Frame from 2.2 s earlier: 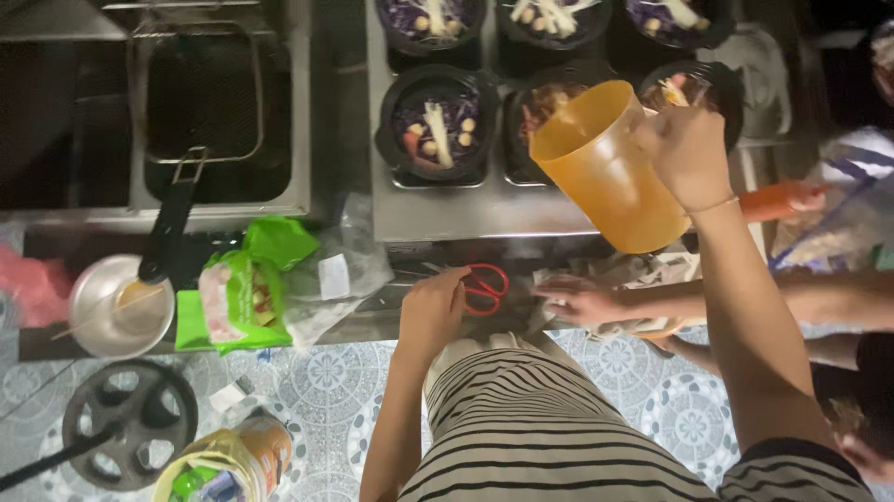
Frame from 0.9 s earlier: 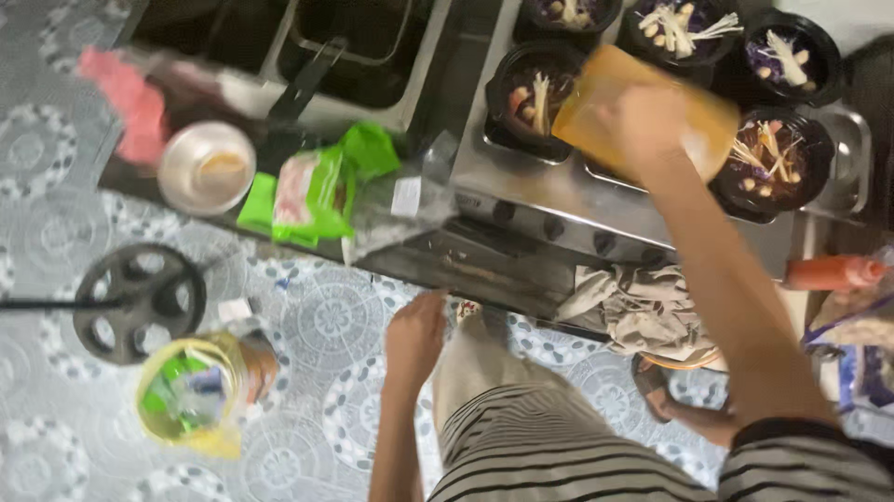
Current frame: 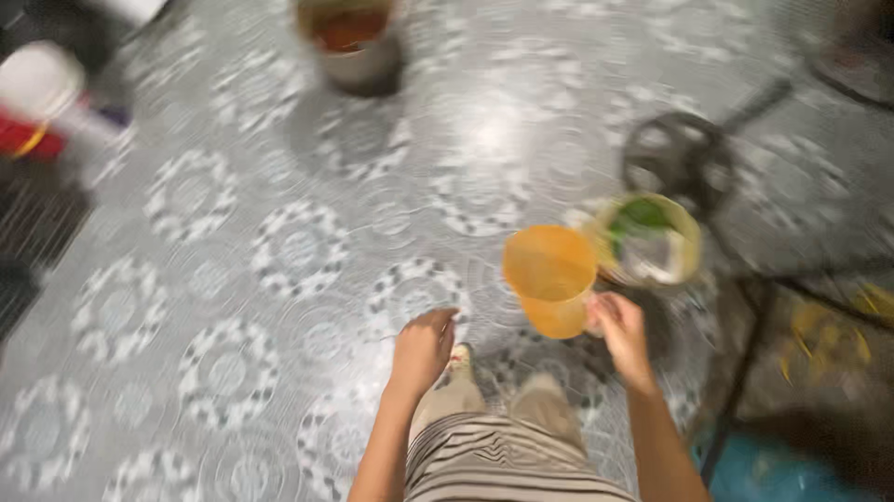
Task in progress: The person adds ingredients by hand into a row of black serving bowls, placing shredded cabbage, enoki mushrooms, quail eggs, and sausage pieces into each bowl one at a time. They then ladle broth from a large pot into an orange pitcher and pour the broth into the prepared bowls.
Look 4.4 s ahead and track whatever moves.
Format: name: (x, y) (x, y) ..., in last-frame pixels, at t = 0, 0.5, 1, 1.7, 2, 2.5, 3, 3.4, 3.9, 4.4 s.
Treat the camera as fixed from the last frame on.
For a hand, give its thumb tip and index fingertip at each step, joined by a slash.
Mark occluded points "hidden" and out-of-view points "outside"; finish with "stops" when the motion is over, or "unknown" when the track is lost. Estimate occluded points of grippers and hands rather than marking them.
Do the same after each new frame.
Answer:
orange plastic pitcher: (552, 279) (410, 11) outside outside outside outside (161, 182) outside outside outside
left hand: (450, 321)/(453, 308) (358, 143)/(358, 133) (305, 62)/(303, 53) (406, 114)/(402, 110) (385, 96)/(381, 92) (362, 73)/(347, 68) (332, 202)/(321, 214) (559, 401)/(566, 422) outside outside
right hand: (595, 301)/(589, 300) (453, 34)/(458, 45) outside (335, 52)/(344, 50) (330, 12)/(341, 22) outside/(327, 0) (187, 173)/(197, 174) outside outside outside

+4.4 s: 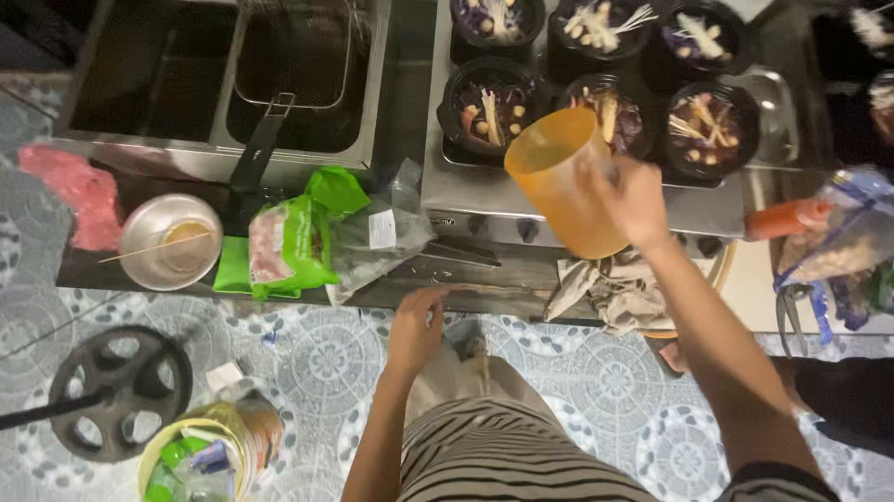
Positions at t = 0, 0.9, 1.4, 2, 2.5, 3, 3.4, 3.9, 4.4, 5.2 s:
orange plastic pitcher: (570, 181) (589, 163) (569, 187) (692, 298) (792, 264) (771, 267) stops
black stove knob: (478, 224) (478, 224) (478, 224) (498, 225) (512, 225) (513, 217) (470, 229) (478, 218) stops
black stove knob: (604, 227) (604, 227) (604, 227) (604, 227) (604, 227) (604, 227) (604, 227) (571, 242) (572, 244) (575, 221)
left hand: (440, 306)/(444, 292) (472, 257)/(478, 251) (472, 260)/(477, 251) (500, 276)/(495, 266) (510, 233)/(497, 239) (516, 228)/(500, 232) (462, 241)/(457, 245) (464, 236)/(469, 246) (506, 280)/(511, 288) (538, 233)/(536, 239)
right hand: (585, 167)/(605, 177) (549, 121)/(574, 135) (601, 158)/(606, 181) (736, 354)/(727, 351) (797, 283)/(789, 282) (737, 298)/(753, 295) (585, 265)/(587, 255) (558, 261)/(557, 261) (562, 267)/(565, 262) (642, 265)/(643, 266)

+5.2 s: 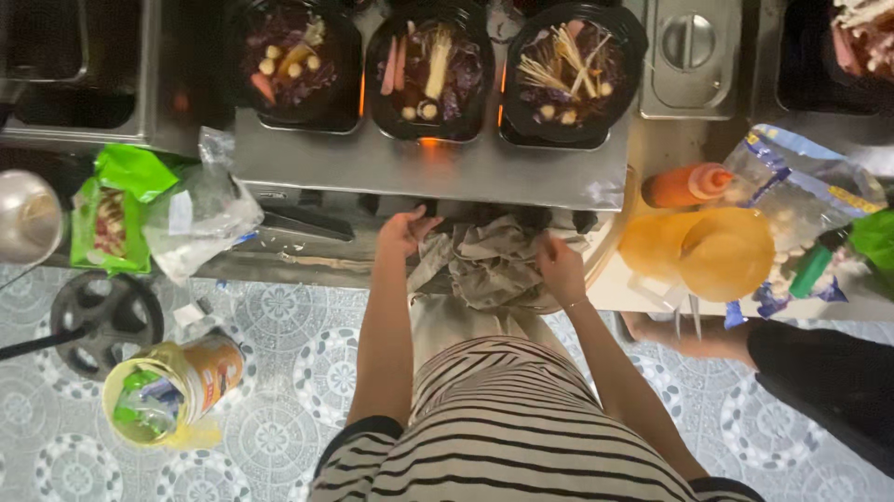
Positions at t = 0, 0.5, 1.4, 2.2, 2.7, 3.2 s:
clear plastic bag with white label: (200, 212) (200, 212) (200, 212) (204, 200) (224, 190) (230, 199)
black stove knob: (535, 218) (540, 218) (499, 209) stops
left hand: (426, 199)/(431, 204) (422, 208)/(429, 213) (357, 253)/(367, 249) (205, 187)/(209, 185) (194, 188)/(196, 182) (218, 185)/(221, 180)
right hand: (537, 242)/(542, 240) (534, 208)/(549, 211) (531, 227)/(541, 228) (258, 197)/(255, 189) (265, 212)/(263, 189) (271, 198)/(271, 189)

